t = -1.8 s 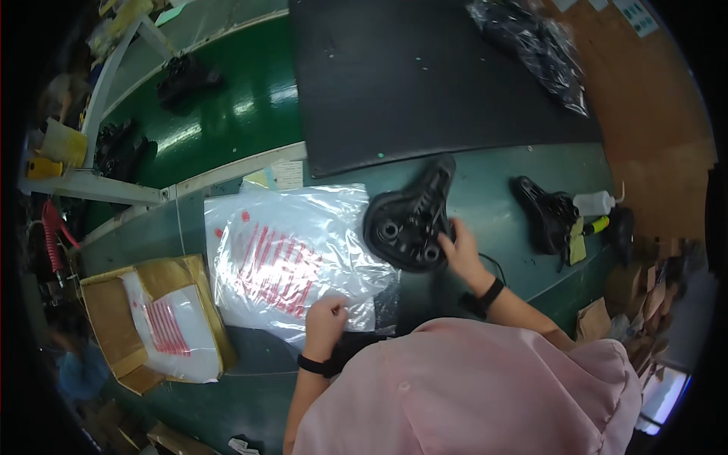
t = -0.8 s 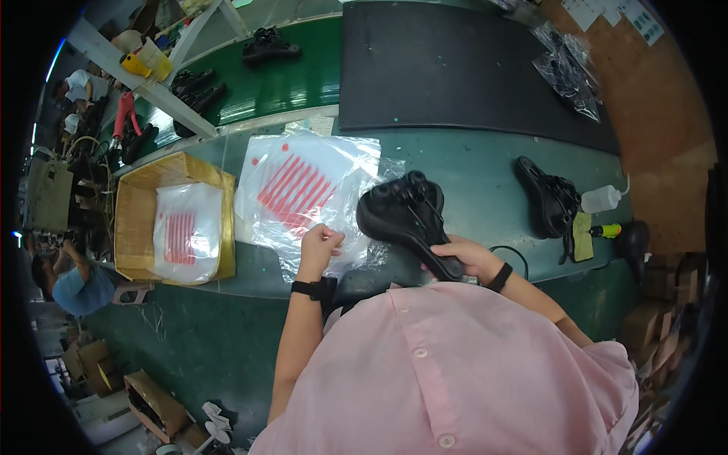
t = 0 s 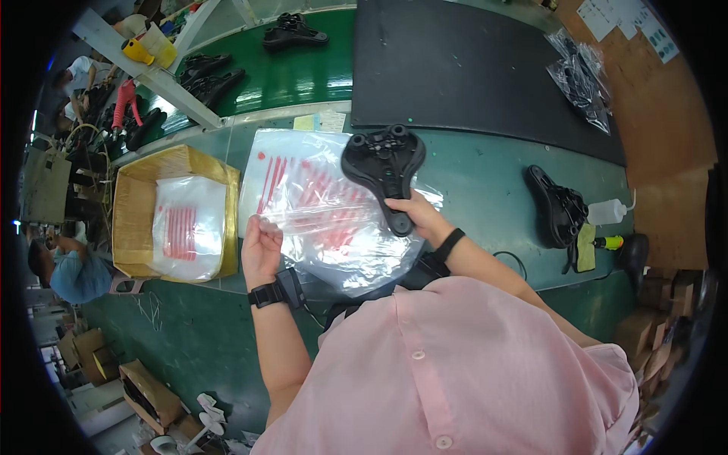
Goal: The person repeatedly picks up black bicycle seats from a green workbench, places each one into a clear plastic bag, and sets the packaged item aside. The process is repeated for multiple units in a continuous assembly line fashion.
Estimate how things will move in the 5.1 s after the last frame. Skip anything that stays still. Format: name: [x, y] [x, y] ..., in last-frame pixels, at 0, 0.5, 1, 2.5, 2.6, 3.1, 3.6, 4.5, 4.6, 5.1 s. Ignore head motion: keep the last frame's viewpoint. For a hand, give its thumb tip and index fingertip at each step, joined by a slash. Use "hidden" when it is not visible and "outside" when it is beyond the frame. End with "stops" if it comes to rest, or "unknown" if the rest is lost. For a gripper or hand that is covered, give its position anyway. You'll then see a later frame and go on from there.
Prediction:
black bicycle seat: [384, 171] [351, 213] [386, 170] [581, 81] stops
black bicycle seat: [293, 34] [293, 34] [293, 34] [443, 155] [451, 180] [437, 189] [381, 177] [356, 188] [340, 215] [366, 181]
clear plastic bag with red print: [336, 222] [347, 224] [388, 174] [582, 84] stops
clear plastic bag with red print: hidden hidden hidden [328, 204] [328, 204] [322, 201] [317, 211] [334, 234] [340, 236] [368, 188]
left hand: [256, 219]/[260, 219] [306, 192]/[314, 188] [456, 288]/[467, 269] [266, 190]/[253, 183] [312, 190]/[294, 172] [366, 222]/[357, 219] [357, 220]/[356, 224] [296, 204]/[303, 207] [288, 199]/[296, 198] [408, 286]/[417, 277]
right hand: [388, 201]/[386, 191] [402, 237]/[393, 206] [385, 204]/[389, 189] [461, 200]/[480, 171] [460, 229]/[483, 199] [438, 213]/[430, 216] [397, 229]/[390, 211] [399, 231]/[395, 197] [393, 238]/[380, 211] [385, 219]/[381, 207]

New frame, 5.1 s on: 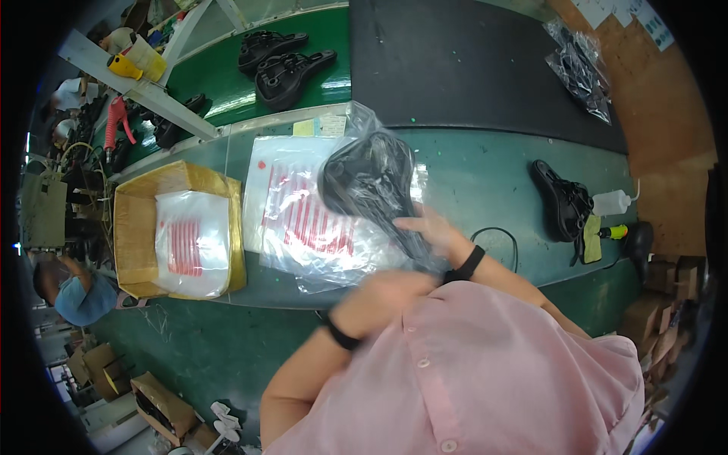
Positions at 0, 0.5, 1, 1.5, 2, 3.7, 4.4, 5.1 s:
black bicycle seat: [370, 182] [579, 71] [579, 71] [579, 71] [579, 71] [579, 71] [579, 71] hidden
black bicycle seat: [290, 77] [290, 77] [283, 76] [407, 97] [467, 162] [367, 206] [449, 111] [529, 86]
black bicycle seat: [268, 48] [268, 48] [268, 48] [268, 48] [268, 48] [268, 48] [268, 48] [331, 66]
clear plastic bag with red print: [375, 193] [579, 73] [579, 73] [579, 73] [579, 73] [579, 73] [579, 73] hidden
clear plastic bag with red print: hidden [325, 206] [325, 206] [325, 206] [325, 202] [338, 214] [447, 128] [529, 94]
left hand: [424, 295]/[432, 284] [329, 234]/[316, 207] [303, 224]/[287, 201] [397, 223]/[380, 199] [361, 210]/[351, 221] [337, 234]/[334, 225] [393, 254]/[395, 238] unknown
right hand: [396, 225]/[389, 212] [457, 48]/[449, 46] [334, 91]/[333, 70] [428, 155]/[451, 126] [462, 182]/[450, 192] [401, 234]/[402, 211] [478, 126]/[476, 127] [326, 53]/[328, 34]

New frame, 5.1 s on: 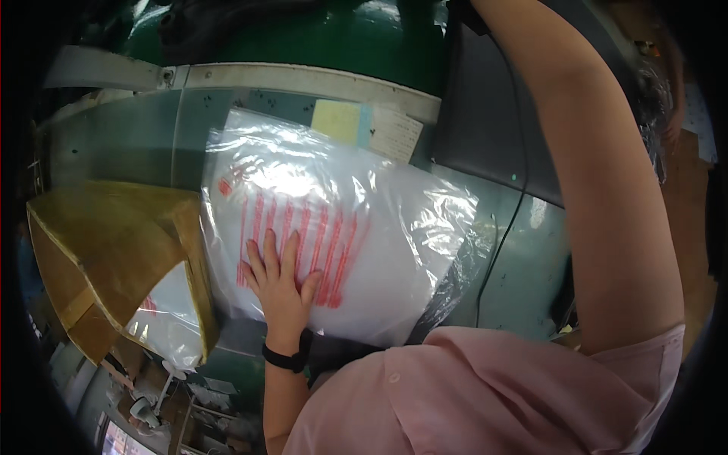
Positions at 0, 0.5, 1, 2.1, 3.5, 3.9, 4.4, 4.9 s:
black bicycle seat: [602, 153] [646, 174] [646, 174] [646, 174] [646, 174] [646, 174] [646, 174] hidden
black bicycle seat: [503, 67] [543, 167] [518, 256] [402, 272] [463, 175] [642, 91] stops
black bicycle seat: [216, 28] [216, 28] [216, 28] [216, 28] [216, 28] [216, 28] [404, 38] [540, 241]
clear plastic bag with red print: [606, 167] [645, 177] [645, 177] [645, 177] [645, 177] [645, 177] [645, 177] hidden
clear plastic bag with red print: [336, 239] [336, 239] [339, 241] [356, 284] [456, 183] [642, 91] stops
right hand: outside [530, 228]/[565, 206] [498, 286]/[489, 269] [418, 332]/[411, 288] [493, 267]/[503, 223] [543, 51]/[549, 31] [462, 116]/[484, 71] [519, 277]/[521, 252]

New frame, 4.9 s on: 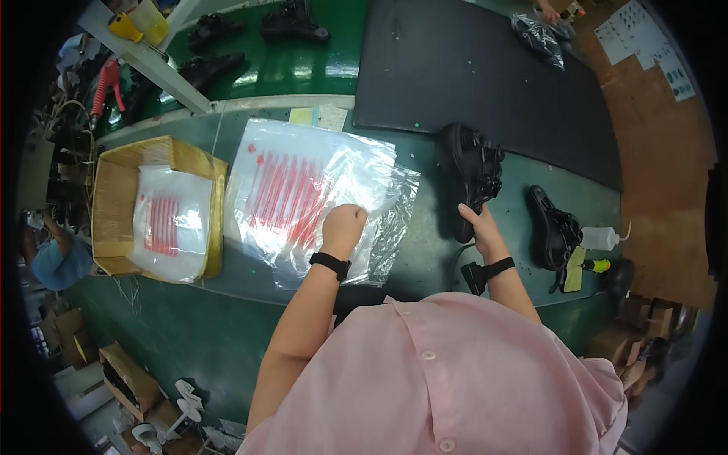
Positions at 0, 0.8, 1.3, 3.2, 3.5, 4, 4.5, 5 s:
black bicycle seat: [471, 173] [440, 185] [378, 170] [544, 40] stops
black bicycle seat: [293, 23] [293, 23] [293, 23] hidden [450, 137] [453, 189] [342, 161] [348, 176]
clear plastic bag with red print: [313, 205] [311, 204] [323, 228] [544, 40] stops
clear plastic bag with red print: hidden hidden hidden [316, 199] [316, 199] [309, 196] [313, 209] [314, 226]
left hand: [361, 215]/[359, 217] [359, 218]/[349, 220] [273, 218]/[274, 220] [289, 202]/[273, 180] [305, 196]/[285, 174] [362, 197]/[357, 200] [348, 215]/[343, 216] [275, 208]/[283, 204]
right hand: [460, 204]/[466, 195] [431, 222]/[426, 213] [380, 212]/[386, 195] [354, 39]/[366, 33] [470, 181]/[487, 153] [457, 229]/[454, 225] [356, 205]/[355, 193] [391, 222]/[391, 183]

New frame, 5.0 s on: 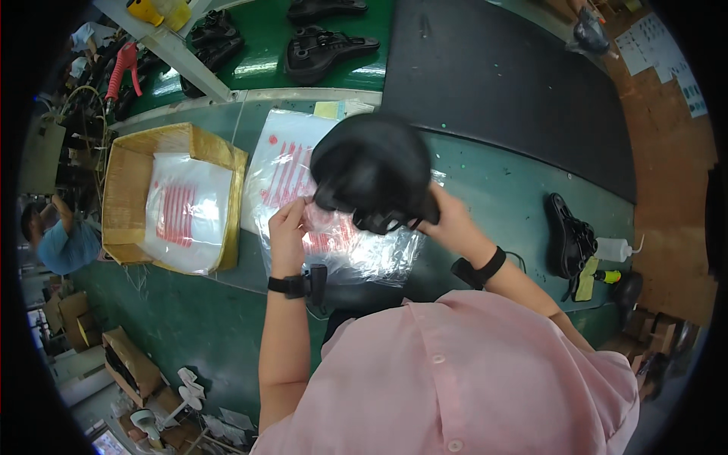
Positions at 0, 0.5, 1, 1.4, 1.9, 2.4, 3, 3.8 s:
black bicycle seat: [373, 173] [372, 181] [545, 79] [559, 53] [559, 53] hidden hidden hidden
black bicycle seat: [324, 52] [324, 52] [324, 52] [322, 43] [448, 114] [480, 206] [382, 168] [361, 228]
clear plastic bag with red print: [336, 222] [363, 186] [544, 84] [560, 52] [560, 52] hidden hidden hidden
clear plastic bag with red print: hidden hidden [333, 202] [333, 202] [335, 196] [332, 193] [347, 212] [353, 245]
left hand: [297, 201]/[306, 198] [407, 282]/[428, 265] [393, 226]/[384, 191] [365, 221]/[363, 189] [361, 188]/[346, 168] [368, 191]/[369, 190] [364, 213]/[364, 210] [315, 212]/[325, 203]
right hand: [415, 221]/[418, 182] [404, 227]/[399, 207] [512, 75]/[507, 77] [356, 67]/[352, 42] [489, 157]/[442, 173] [474, 239]/[488, 220] [383, 207]/[382, 198] [414, 251]/[408, 221]

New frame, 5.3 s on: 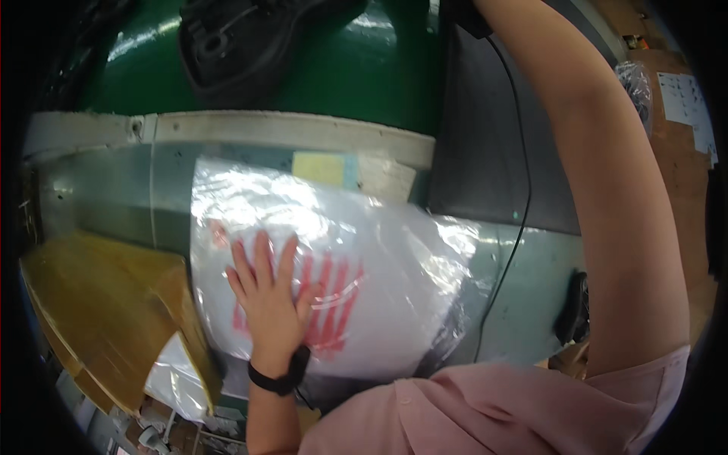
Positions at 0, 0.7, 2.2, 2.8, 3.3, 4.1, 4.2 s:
black bicycle seat: hidden [536, 293] [382, 361] [565, 196] [645, 128] stops
black bicycle seat: [245, 45] [245, 45] [245, 45] [245, 45] [327, 42] [571, 284] [580, 295]
clear plastic bag with red print: [324, 273] [339, 303] [394, 431] [566, 210] [645, 130] stops
clear plastic bag with red print: hidden hidden hidden [345, 327] [341, 307] [360, 352] [362, 353]
left hand: [317, 283]/[288, 240] [416, 319]/[406, 302] [415, 450]/[431, 443] [464, 363]/[475, 333] [403, 341]/[405, 321] [378, 345]/[378, 348] [379, 346]/[380, 346]
right hand: outside [513, 325]/[532, 294] [423, 376]/[427, 356] [595, 257]/[584, 237] [415, 25]/outside [584, 383]/[542, 375] [579, 395]/[546, 380]

